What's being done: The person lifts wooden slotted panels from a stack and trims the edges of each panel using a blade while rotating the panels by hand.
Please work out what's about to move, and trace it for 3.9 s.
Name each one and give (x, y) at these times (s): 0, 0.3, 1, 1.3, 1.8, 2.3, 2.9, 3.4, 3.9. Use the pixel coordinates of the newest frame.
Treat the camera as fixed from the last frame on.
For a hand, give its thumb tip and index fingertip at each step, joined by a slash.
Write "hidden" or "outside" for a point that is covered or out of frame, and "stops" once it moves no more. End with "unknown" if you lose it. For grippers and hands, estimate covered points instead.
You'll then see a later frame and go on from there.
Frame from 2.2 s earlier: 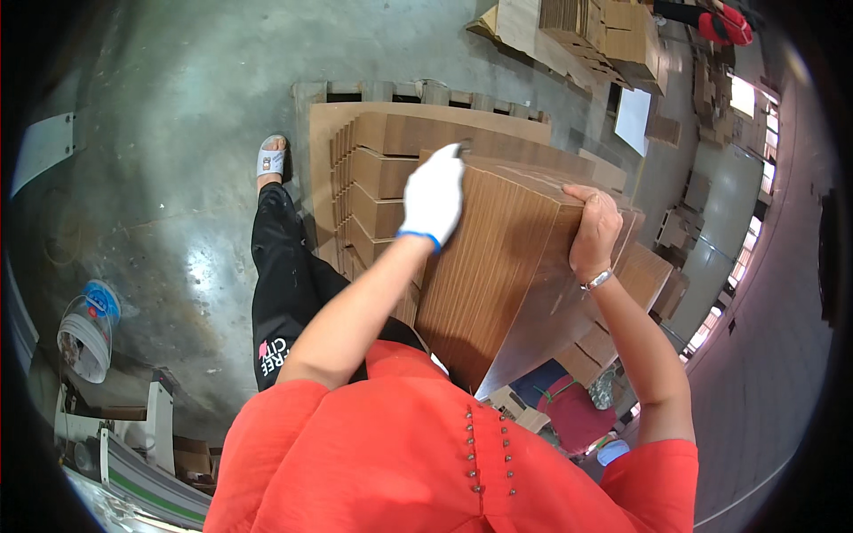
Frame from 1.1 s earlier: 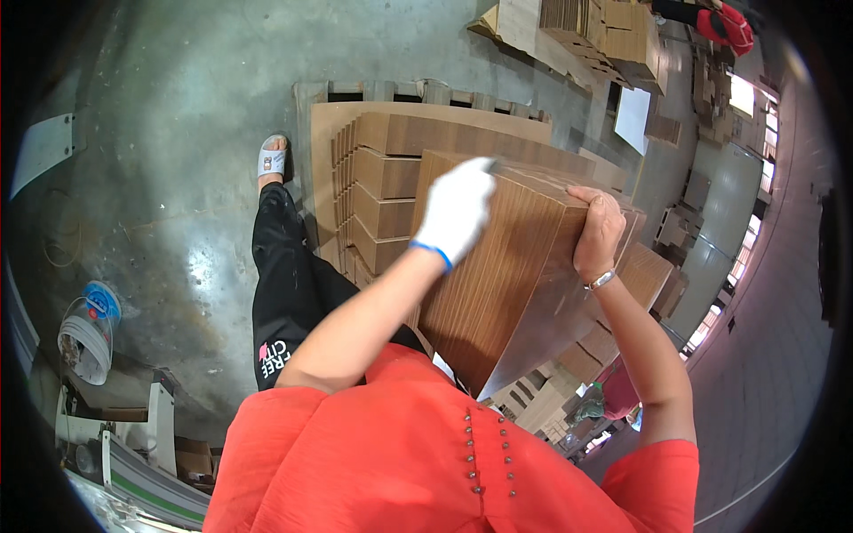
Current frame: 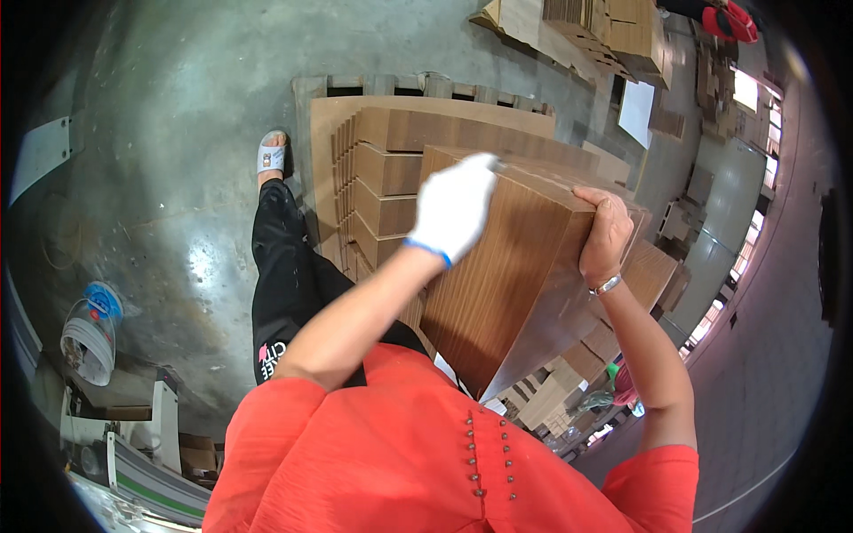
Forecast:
stack of slotted wooden panels: (526, 264) (531, 263) (542, 251) (545, 245) (547, 255) (549, 249) stops
metal trimming blade: (494, 164) (468, 156) (581, 251) (597, 279) (558, 192) (559, 223) (540, 204) (532, 209) (459, 157)
left hand: (494, 183)/(494, 166) (479, 179)/(483, 160) (547, 274)/(577, 250) (568, 286)/(587, 260) (559, 223)/(557, 209) (554, 258)/(566, 226) (517, 210)/(523, 191) (533, 222)/(540, 208) (470, 176)/(469, 170)
right hand: (607, 199)/(581, 195) (605, 198)/(582, 196) (598, 200)/(577, 197) (598, 201)/(578, 199) (597, 201)/(578, 199) (596, 206)/(578, 201) (597, 205)/(578, 200) (594, 207)/(576, 203) (595, 212)/(577, 203)

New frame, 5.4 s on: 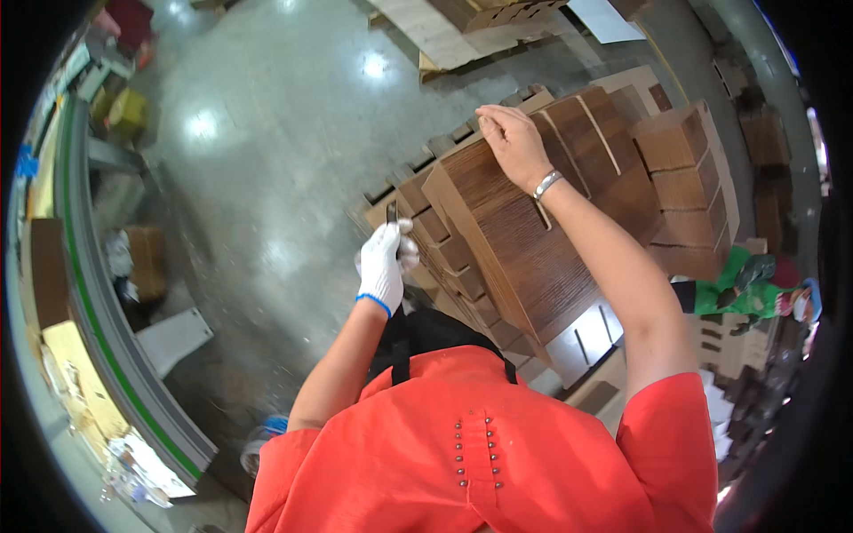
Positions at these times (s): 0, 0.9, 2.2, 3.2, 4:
stack of slotted wooden panels: (533, 220) (605, 224) (500, 175) (485, 187) (474, 207)
metal trimming blade: (391, 217) (527, 315) hidden hidden hidden
left hand: (392, 227)/(407, 227) (521, 308)/(519, 328) (380, 185)/(389, 173) (360, 190)/(369, 198) (336, 191)/(340, 202)
right hand: (483, 124)/(483, 117) (539, 314)/(512, 293) (582, 227)/(586, 219) (587, 223)/(586, 213) (573, 265)/(575, 260)

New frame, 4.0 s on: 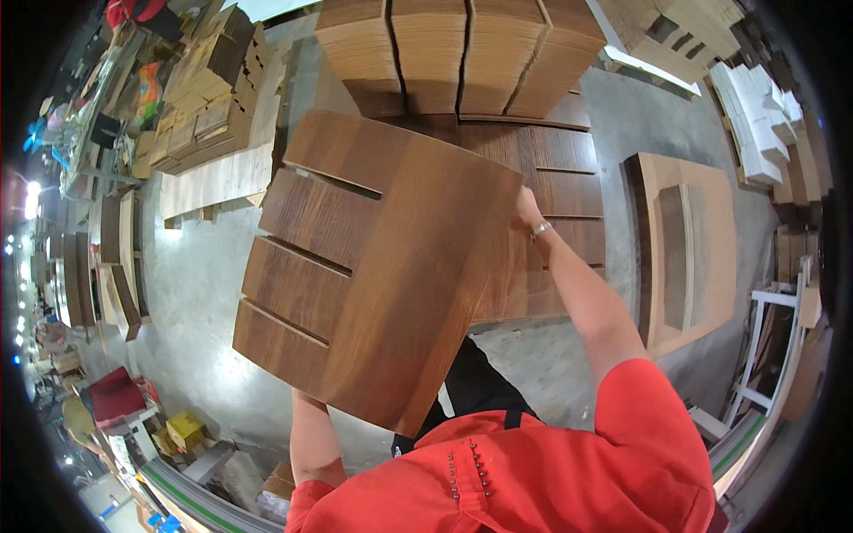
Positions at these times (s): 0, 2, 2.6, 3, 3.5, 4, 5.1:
stack of slotted wooden panels: (376, 266) (378, 286) (366, 296) (372, 290) (376, 293) (376, 317) (386, 252)
metal trimming blade: hidden (414, 361) (407, 363) (402, 358) (398, 358) (405, 379) (413, 370)
left hand: (312, 349)/(324, 349) (424, 360)/(425, 358) (414, 356)/(415, 353) (411, 354)/(412, 351) (406, 355)/(408, 349) (415, 378)/(419, 373) (420, 367)/(422, 361)
right hand: (492, 202)/(490, 193) (301, 347)/(304, 340) (369, 407)/(345, 403) (418, 391)/(390, 401) (411, 392)/(390, 401) (394, 415)/(366, 404) (277, 287)/(249, 269)

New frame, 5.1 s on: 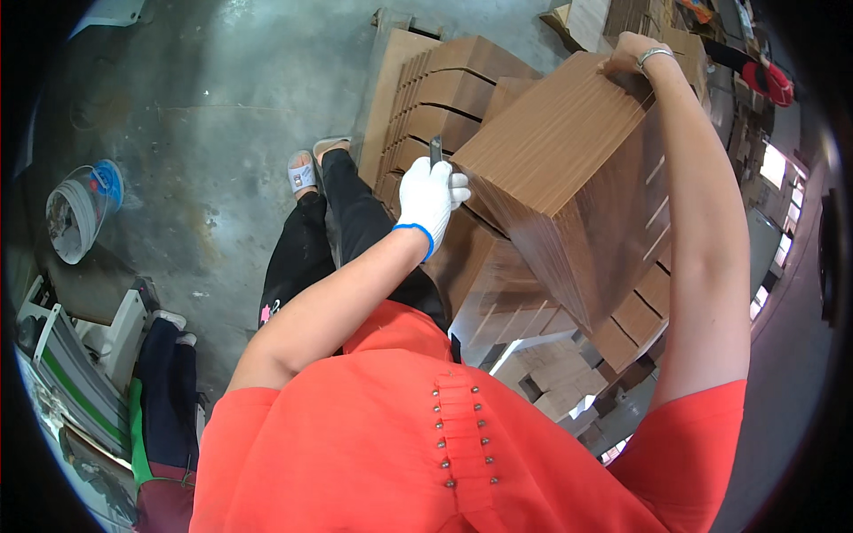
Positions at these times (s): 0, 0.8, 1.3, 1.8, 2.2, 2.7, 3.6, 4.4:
stack of slotted wooden panels: (566, 180) (576, 184) (577, 182) (577, 182) (578, 183) (582, 178) (593, 188) (592, 190)
metal trimming blade: (436, 151) (511, 179) (525, 196) (523, 191) (524, 194) (526, 194) (484, 153) (494, 170)
left hand: (446, 166)/(449, 169) (517, 199)/(517, 204) (545, 226)/(520, 213) (547, 226)/(518, 187) (545, 227)/(528, 189) (545, 221)/(532, 188) (490, 176)/(487, 176) (491, 188)/(490, 199)
right hand: (602, 68)/(627, 57) (652, 50)/(660, 57) (662, 45)/(664, 53) (662, 44)/(663, 51) (665, 44)/(662, 54) (672, 219)/(666, 235) (664, 226)/(676, 223) (529, 211)/(538, 187)

